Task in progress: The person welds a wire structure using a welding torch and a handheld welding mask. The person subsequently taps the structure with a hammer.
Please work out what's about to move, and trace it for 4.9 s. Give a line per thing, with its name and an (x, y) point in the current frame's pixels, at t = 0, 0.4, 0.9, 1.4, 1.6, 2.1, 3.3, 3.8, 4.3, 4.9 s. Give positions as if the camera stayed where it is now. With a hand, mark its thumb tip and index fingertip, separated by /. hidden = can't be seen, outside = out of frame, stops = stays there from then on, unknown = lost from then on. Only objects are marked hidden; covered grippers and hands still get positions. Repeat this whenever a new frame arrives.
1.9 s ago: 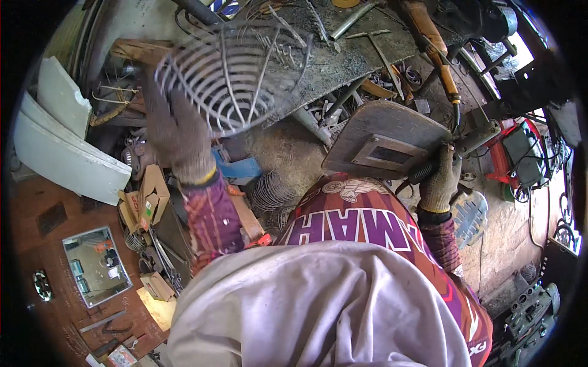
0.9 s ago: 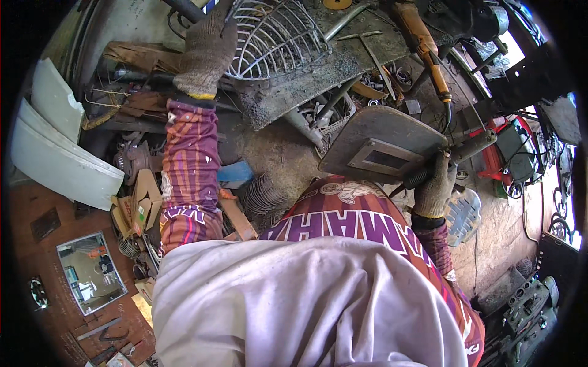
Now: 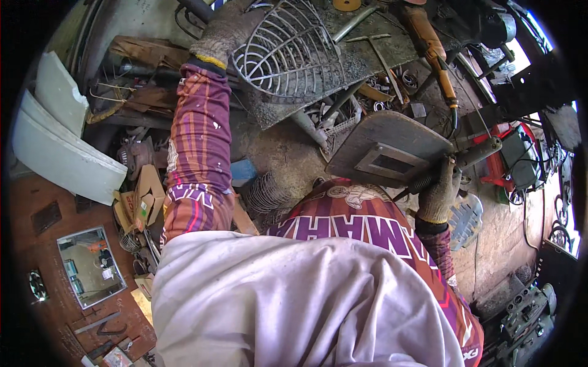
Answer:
handheld welding mask: (388, 150) (388, 151) (395, 153) (403, 162) (416, 158) (363, 123) (401, 44) outside outside outside
welding torch (electrode holder): (474, 154) (475, 156) (479, 159) (489, 156) (493, 150) (565, 127) (505, 41) (511, 47) stops
left hand: (262, 13)/outside (271, 28)/outside (262, 25)/(251, 13) (337, 136)/(340, 118) (391, 175)/(385, 158) (334, 143)/(331, 136) (375, 67)/(361, 69) outside/(318, 2) outside (368, 0)/outside
right hand: (452, 157)/(445, 156) (451, 159)/(446, 156) (458, 161)/(449, 158) (459, 164)/(457, 157) (465, 158)/(462, 153) (551, 127)/(544, 124) (506, 50)/(505, 45) (469, 107)/(469, 88) (378, 109)/(385, 82) (365, 93)/(363, 90)

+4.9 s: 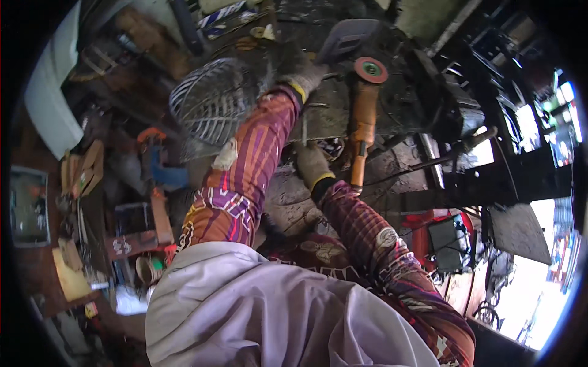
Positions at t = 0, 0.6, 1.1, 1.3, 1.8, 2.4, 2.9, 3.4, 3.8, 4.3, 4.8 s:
curved wire basket structure: (213, 101) (215, 120) (215, 122) (209, 120) hidden hidden hidden hidden hidden hidden hidden
handheld welding mask: (347, 40) (339, 59) (339, 59) (339, 59) (339, 59) (339, 59) hidden hidden hidden hidden hidden
metal chipping hammer: (305, 121) (295, 135) (258, 162) (244, 157) (215, 152) (225, 151) (223, 156) (218, 157) (221, 148) (219, 152) (219, 158)
left hand: (330, 69)/(304, 46) (184, 93)/(181, 49) (192, 81)/(201, 64) (183, 79)/(190, 61) unknown
right hand: (292, 155)/(294, 151) (302, 169)/(297, 168) (271, 196)/(273, 191) (259, 190)/(261, 187) (241, 182)/(246, 177) (250, 182)/(256, 176) (246, 187)/(254, 183) (241, 185)/(247, 178) (241, 178)/(248, 169) (243, 182)/(249, 174) (243, 182)/(246, 174)

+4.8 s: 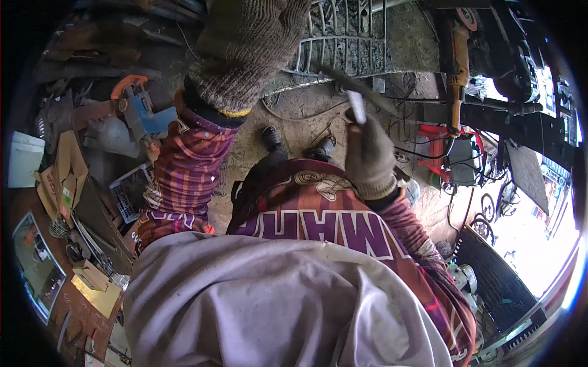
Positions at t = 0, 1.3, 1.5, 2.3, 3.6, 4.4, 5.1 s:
curved wire basket structure: hidden (326, 29) (324, 30) (327, 26) (331, 29) (312, 24) (316, 23)
metal chipping hammer: (356, 103) (357, 69) (337, 78) (357, 66) (357, 67) (340, 64) (309, 75)
right hand: (356, 125)/(355, 113) (356, 106)/(361, 88) (346, 111)/(351, 95) (349, 109)/(355, 97) (346, 110)/(358, 82) (340, 107)/(352, 81) (324, 112)/(328, 86)

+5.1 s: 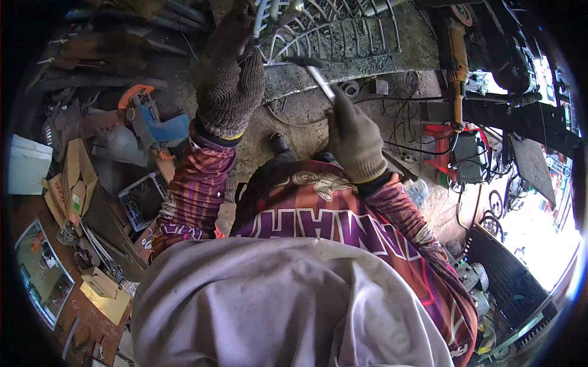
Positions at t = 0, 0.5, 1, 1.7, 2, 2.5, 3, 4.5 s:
curved wire basket structure: (322, 28) (335, 33) (373, 45) (377, 40) (405, 38) (428, 45) (442, 53) (422, 48)
metal chipping hammer: (317, 78) (374, 78) (393, 80) (397, 71) (387, 78) (383, 78) (417, 71) (394, 70)
left hand: (246, 60)/(249, 37) (272, 39)/(282, 2) (349, 14)/outside (345, 18)/outside (378, 27)/(411, 5) (372, 40)/(402, 18) (375, 47)/(406, 23) (388, 50)/(418, 26)
right hand: (333, 113)/(335, 87) (367, 120)/(372, 105) (386, 123)/(391, 106) (388, 114)/(398, 93) (388, 115)/(398, 95) (383, 115)/(394, 97) (404, 110)/(415, 91) (401, 106)/(413, 84)

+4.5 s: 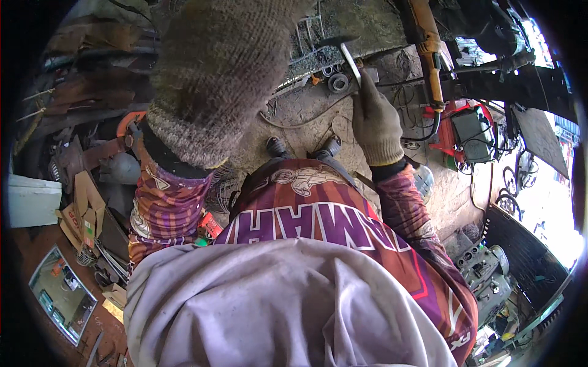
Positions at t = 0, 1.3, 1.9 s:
curved wire basket structure: (310, 29) (266, 17) (253, 18)
metal chipping hammer: (348, 58) (367, 25) (371, 32)
left hand: (271, 50)/(289, 7) (218, 17)/outside (221, 36)/outside
right hand: (363, 95)/(372, 68) (370, 49)/(375, 43) (404, 86)/(401, 79)

